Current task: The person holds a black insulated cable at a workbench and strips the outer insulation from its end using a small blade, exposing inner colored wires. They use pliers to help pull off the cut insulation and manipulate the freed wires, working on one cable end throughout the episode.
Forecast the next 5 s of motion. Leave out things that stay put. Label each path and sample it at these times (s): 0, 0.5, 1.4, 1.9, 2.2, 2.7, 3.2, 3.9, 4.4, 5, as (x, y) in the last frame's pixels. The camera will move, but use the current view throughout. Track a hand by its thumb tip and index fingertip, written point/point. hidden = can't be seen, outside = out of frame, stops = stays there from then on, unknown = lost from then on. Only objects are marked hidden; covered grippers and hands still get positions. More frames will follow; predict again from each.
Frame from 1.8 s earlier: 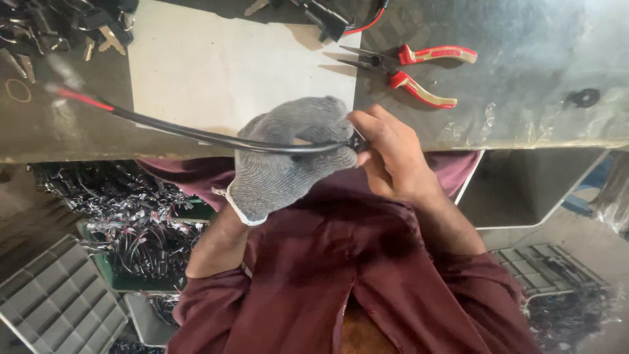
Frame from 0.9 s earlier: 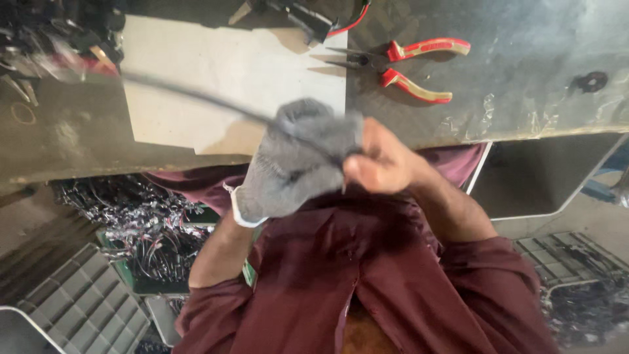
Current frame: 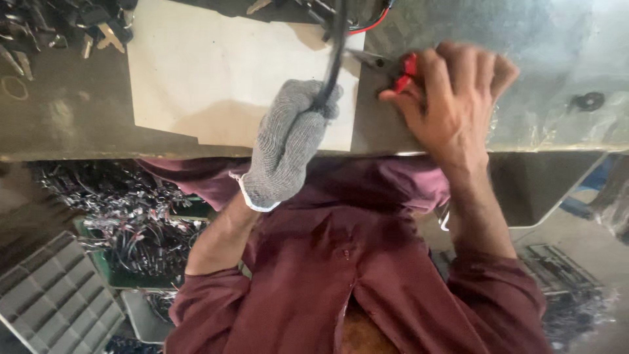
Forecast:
red-handled needle-nose pliers: (405, 72) (384, 131) (382, 151) (373, 151) (389, 127) (415, 85) (453, 57) (460, 65) stops
black cable with ignition switch: (335, 59) (430, 108) (401, 92) (411, 94) (441, 142) (183, 89) hidden hidden hidden hidden
black cable with ignition switch: (329, 18) (329, 18) (329, 18) (329, 18) (329, 18) (329, 18) (365, 10) (456, 108) (289, 176) (437, 245)
left hand: (318, 115)/(330, 97) (344, 168)/(350, 123) (346, 159)/(334, 124) (359, 167)/(339, 109) (367, 215)/(370, 137) (211, 96)/(164, 48) (365, 22)/outside (330, 142)/(346, 123) (286, 151)/(266, 131) (415, 250)/(422, 230)
right hand: (382, 96)/(425, 53) (363, 123)/(378, 115) (375, 149)/(387, 132) (354, 134)/(373, 128) (334, 143)/(371, 130) (375, 103)/(424, 63) (405, 82)/(472, 33) (481, 106)/(437, 131) (312, 197)/(328, 183) (571, 287)/(496, 266)

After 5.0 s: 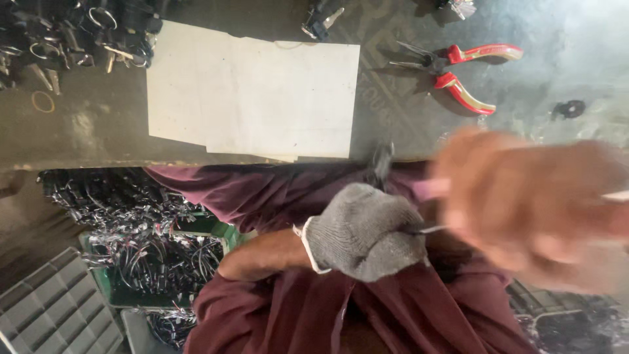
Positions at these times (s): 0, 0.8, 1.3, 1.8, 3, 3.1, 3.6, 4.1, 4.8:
red-handled needle-nose pliers: (447, 67) (447, 67) (447, 67) (447, 67) (447, 67) (447, 67) (447, 67) (463, 84) (370, 139)
black cable with ignition switch: (428, 230) (236, 122) (226, 138) (210, 163) (238, 110) (247, 131) (299, 71) (354, 74) (392, 98)
left hand: (411, 245)/(417, 226) (317, 137)/(304, 106) (340, 169)/(309, 127) (326, 179)/(319, 145) (344, 177)/(349, 137) (344, 191)/(353, 161) (333, 134)/(341, 102) (335, 143)/(346, 126) (342, 190)/(333, 111)
right hand: (538, 247)/(474, 234) (339, 157)/(336, 126) (352, 151)/(344, 123) (336, 169)/(338, 137) (340, 162)/(323, 154) (341, 178)/(317, 161) (341, 160)/(356, 110) (440, 107)/(463, 78) (344, 140)/(374, 125)

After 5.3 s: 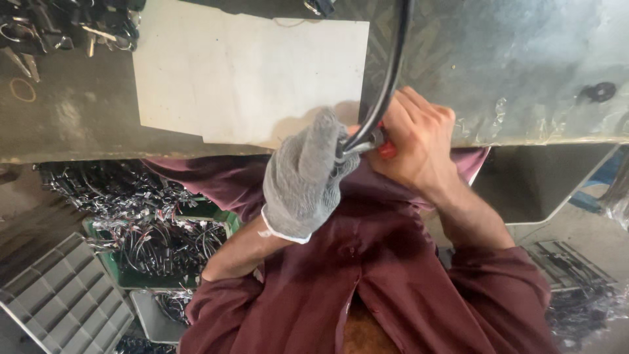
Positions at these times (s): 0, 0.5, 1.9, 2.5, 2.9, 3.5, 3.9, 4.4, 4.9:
red-handled needle-nose pliers: (379, 140) (376, 141) (402, 52) stops
black cable with ignition switch: (319, 6) (319, 6) (330, 7) (471, 82) (325, 183) (306, 149) (402, 219) (334, 93) (268, 162)
left hand: (353, 158)/(325, 114) (353, 165)/(328, 104) (301, 88)/(264, 33) (356, 132)/(365, 108) (275, 119)/(259, 106) (282, 149)/(300, 112) (412, 225)/(423, 208) (322, 130)/(345, 109) (339, 156)/(316, 132)
right hand: (361, 125)/(382, 121) (348, 131)/(371, 119) (450, 17)/(443, 21) (449, 107)/(412, 128) (343, 190)/(345, 174) (333, 165)/(333, 158) (512, 233)/(471, 226) (427, 101)/(424, 48) (345, 139)/(339, 106)

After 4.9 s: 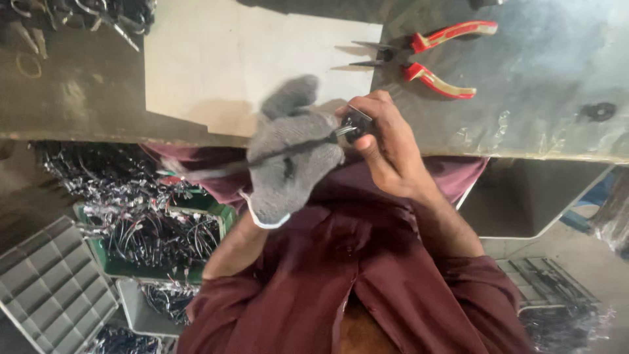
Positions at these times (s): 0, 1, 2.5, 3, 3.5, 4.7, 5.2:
red-handled needle-nose pliers: (413, 57) (413, 57) (388, 132) (380, 133) (379, 137) hidden (403, 65)
black cable with ignition switch: (270, 157) (229, 105) (400, 82) (416, 92) (390, 75) (447, 99) hidden
left hand: (341, 157)/(320, 131) (356, 165)/(365, 119) (334, 164)/(341, 112) (328, 164)/(329, 104) (357, 168)/(333, 104) (368, 207)/(369, 126) (149, 53)/outside
right hand: (349, 140)/(345, 107) (357, 148)/(339, 132) (368, 123)/(375, 100) (345, 128)/(379, 112) (364, 124)/(377, 105) (345, 132)/(380, 122) (384, 46)/(422, 8)

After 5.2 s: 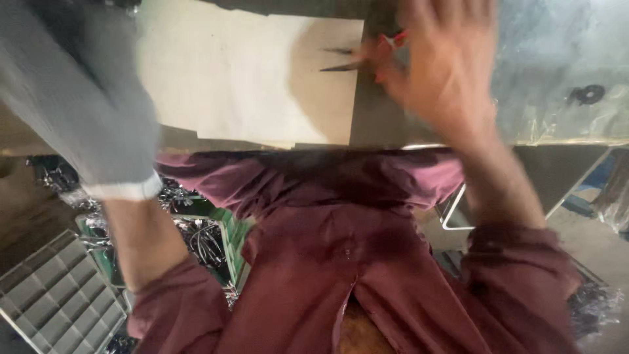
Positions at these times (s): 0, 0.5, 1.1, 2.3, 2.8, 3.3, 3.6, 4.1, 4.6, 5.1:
black cable with ignition switch: hidden outside (340, 130) (439, 178) (267, 144) (220, 153) (238, 106) (248, 106) (237, 166) (286, 49)
left hand: (129, 62)/(43, 1) (315, 97)/(261, 22) (332, 113)/(346, 104) (375, 197)/(374, 187) (331, 139)/(321, 109) (355, 158)/(335, 140) (356, 154)/(343, 125) (360, 178)/(369, 134) (348, 179)/(351, 168) (303, 118)/(310, 83)
right hand: (365, 42)/(400, 1) outside (394, 145)/(362, 154) outside/(583, 188) (360, 150)/(350, 112) (375, 143)/(358, 114) (354, 150)/(358, 119) (354, 155)/(336, 143) (350, 184)/(320, 161) (337, 133)/(381, 57)

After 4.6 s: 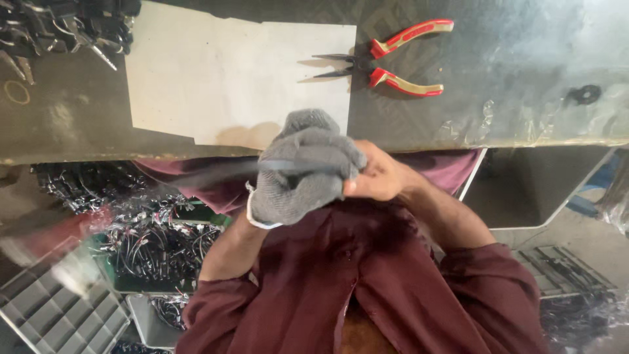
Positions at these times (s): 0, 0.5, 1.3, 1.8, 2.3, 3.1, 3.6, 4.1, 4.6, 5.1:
red-handled needle-nose pliers: (375, 63) (375, 63) (367, 131) (365, 131) (371, 143) (371, 102) (371, 73) (368, 66) stops
black cable with ignition switch: (231, 172) (276, 55) (406, 104) (373, 79) (383, 80) (432, 129) hidden hidden hidden hidden
black cable with ignition switch: hidden hidden hidden hidden hidden hidden hidden hidden (390, 90) (290, 168)
left hand: (342, 184)/(344, 173) (295, 123)/(302, 88) (322, 168)/(327, 121) (349, 175)/(311, 107) (346, 164)/(318, 125) (354, 214)/(354, 141) (167, 59)/outside (326, 69)/outside (357, 151)/(346, 125) (224, 176)/(251, 154)
right hand: (346, 189)/(316, 166) (332, 138)/(374, 60) (342, 126)/(364, 109) (354, 131)/(364, 105) (346, 130)/(376, 125) (331, 140)/(360, 128) (350, 92)/(384, 31) unknown

